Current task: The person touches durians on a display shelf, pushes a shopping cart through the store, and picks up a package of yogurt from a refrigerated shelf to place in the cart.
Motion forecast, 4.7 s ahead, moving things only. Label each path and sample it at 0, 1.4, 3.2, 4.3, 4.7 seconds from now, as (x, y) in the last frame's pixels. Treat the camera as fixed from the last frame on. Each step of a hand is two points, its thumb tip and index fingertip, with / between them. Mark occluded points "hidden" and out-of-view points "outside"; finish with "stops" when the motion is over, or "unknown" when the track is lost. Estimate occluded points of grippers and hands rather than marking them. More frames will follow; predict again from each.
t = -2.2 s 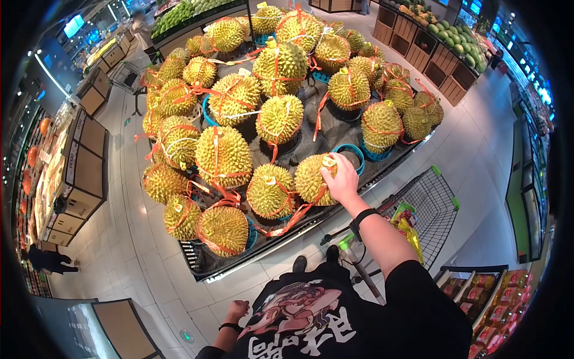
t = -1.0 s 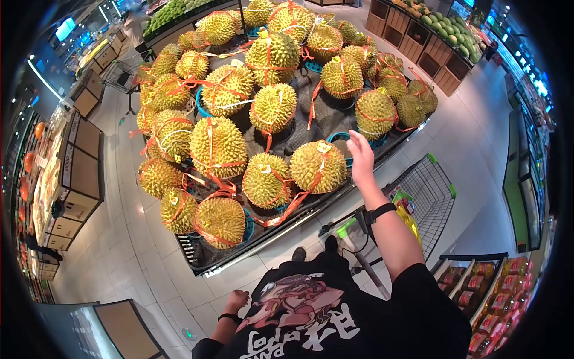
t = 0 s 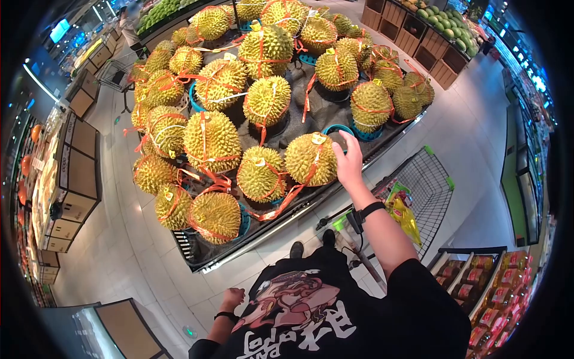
wire shopping cart with green corners: (402, 206) (402, 206) (450, 208) (477, 156) (485, 144)
left hand: (244, 291)/(243, 296) (250, 281)/(249, 286) (393, 201)/(390, 195) (459, 152)/(454, 151) (470, 140)/(467, 140)
right hand: (335, 143)/(341, 132) (353, 172)/(356, 176) (439, 261)/(447, 259) (477, 207)/(478, 212) (490, 185)/(493, 188)

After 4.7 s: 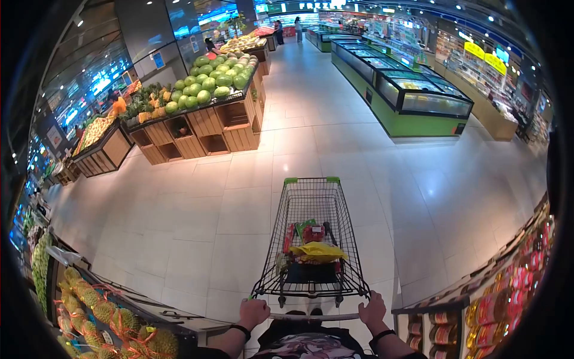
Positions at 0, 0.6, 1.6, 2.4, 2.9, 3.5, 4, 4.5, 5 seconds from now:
wire shopping cart with green corners: (311, 241) (306, 171) (318, 107) (341, 76) (345, 68) (345, 60) (346, 54) (345, 51) (343, 47)
left hand: (267, 307)/(264, 309) (278, 226)/(275, 230) (301, 137)/(298, 141) (315, 102)/(312, 104) (321, 88)/(319, 90) (327, 77)/(325, 78) (330, 69)/(329, 72) (332, 64)/(330, 66) (331, 59)/(330, 60)
right hand: (361, 304)/(371, 293) (358, 231)/(363, 220) (354, 142)/(359, 139) (360, 97)/(365, 98) (362, 84)/(364, 86) (361, 73)/(364, 74) (360, 65)/(362, 67) (358, 60)/(361, 61) (355, 55)/(358, 56)

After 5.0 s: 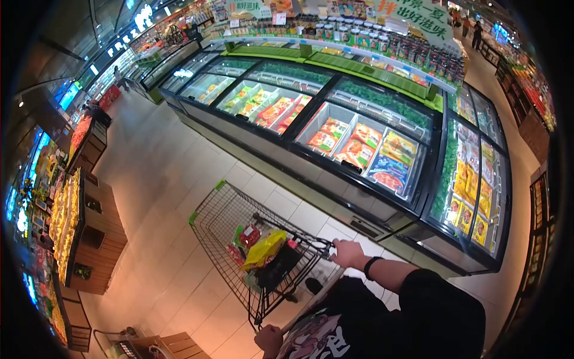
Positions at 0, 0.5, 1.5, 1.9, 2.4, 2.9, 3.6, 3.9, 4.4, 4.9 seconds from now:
wire shopping cart with green corners: (257, 249) (221, 201) (171, 151) (160, 142) (151, 132) (145, 126) (139, 118) (136, 116) (133, 113) (130, 109)
left hand: (274, 327)/(273, 330) (227, 278)/(227, 283) (170, 200)/(169, 205) (156, 180)/(156, 184) (147, 161)/(146, 163) (139, 148)/(138, 150) (132, 136)/(132, 139) (130, 134)/(130, 137) (127, 129)/(127, 131) (124, 124)/(123, 126)
right hand: (332, 256)/(336, 246) (278, 205)/(285, 200) (203, 145)/(209, 143) (190, 135)/(195, 133) (179, 124)/(182, 124) (170, 116)/(172, 117) (159, 111)/(161, 111) (153, 110)/(156, 109) (148, 106)/(151, 105) (143, 103)/(145, 103)

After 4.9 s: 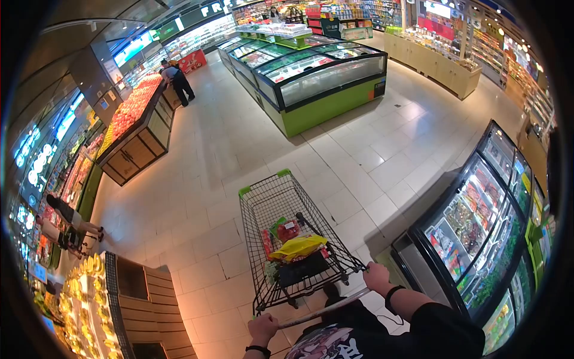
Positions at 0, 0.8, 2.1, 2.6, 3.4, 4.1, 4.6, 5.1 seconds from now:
wire shopping cart with green corners: (290, 242) (253, 163) (228, 106) (222, 94) (218, 81) (214, 73) (214, 69) (213, 66)
left hand: (274, 319)/(271, 322) (237, 222)/(235, 227) (213, 133)/(211, 136) (207, 116)/(206, 119) (204, 98)/(202, 100) (202, 85)/(201, 87) (203, 79)/(202, 80) (206, 73)/(206, 74)
right hand: (365, 272)/(367, 269) (308, 179)/(309, 180) (258, 109)/(261, 110) (245, 96)/(248, 98) (234, 81)/(236, 82) (228, 73)/(231, 73) (228, 69)/(229, 70) (229, 66)/(231, 66)

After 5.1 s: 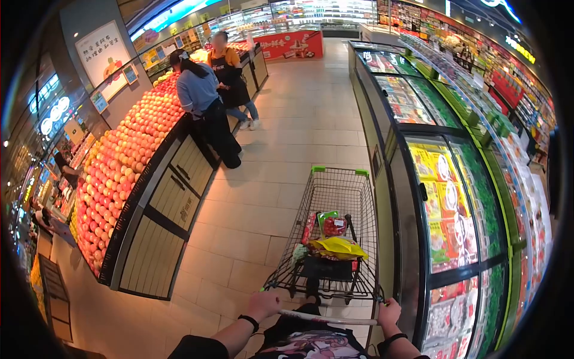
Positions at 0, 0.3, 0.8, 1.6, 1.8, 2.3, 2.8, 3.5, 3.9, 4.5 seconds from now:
wire shopping cart with green corners: (334, 235) (334, 194) (332, 144) (332, 100) (330, 92) (329, 75) (325, 64) (324, 54) (325, 48) (325, 43)
left hand: (279, 302)/(276, 303) (287, 251)/(284, 254) (297, 184)/(294, 188) (305, 124)/(303, 127) (303, 112)/(301, 114) (307, 90)/(305, 91) (307, 77)/(306, 77) (307, 62)/(306, 63) (309, 56)/(308, 56) (310, 48)/(309, 49)
right hand: (382, 305)/(385, 303) (383, 258)/(386, 258) (377, 190)/(381, 196) (364, 124)/(369, 130) (358, 112)/(362, 117) (352, 88)/(355, 92) (345, 72)/(348, 76) (339, 60)/(341, 63) (338, 53)/(340, 56) (336, 46)/(338, 49)

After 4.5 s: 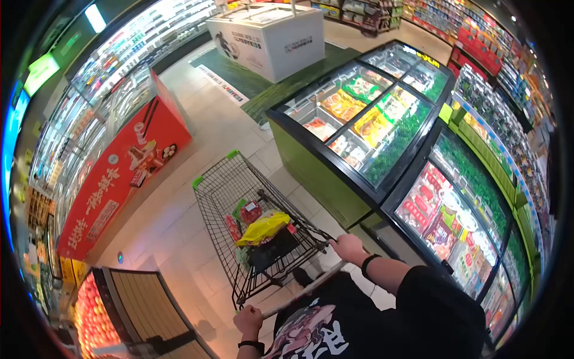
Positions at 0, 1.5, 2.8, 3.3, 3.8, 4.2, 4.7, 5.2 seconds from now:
wire shopping cart with green corners: (257, 225) (198, 115) (188, 74) (189, 63) (190, 58) (188, 52) (183, 50) (176, 50)
left hand: (255, 309)/(254, 313) (178, 164)/(177, 168) (173, 98)/(172, 102) (170, 84)/(169, 88) (173, 85)/(173, 87) (174, 73)/(172, 76) (171, 67)/(170, 70) (170, 56)/(170, 59)
right hand: (330, 241)/(339, 245) (234, 123)/(241, 128) (217, 74)/(221, 76) (208, 65)/(211, 68) (206, 53)/(208, 56) (203, 48)/(206, 50) (199, 46)/(202, 47) (200, 44)/(202, 44)

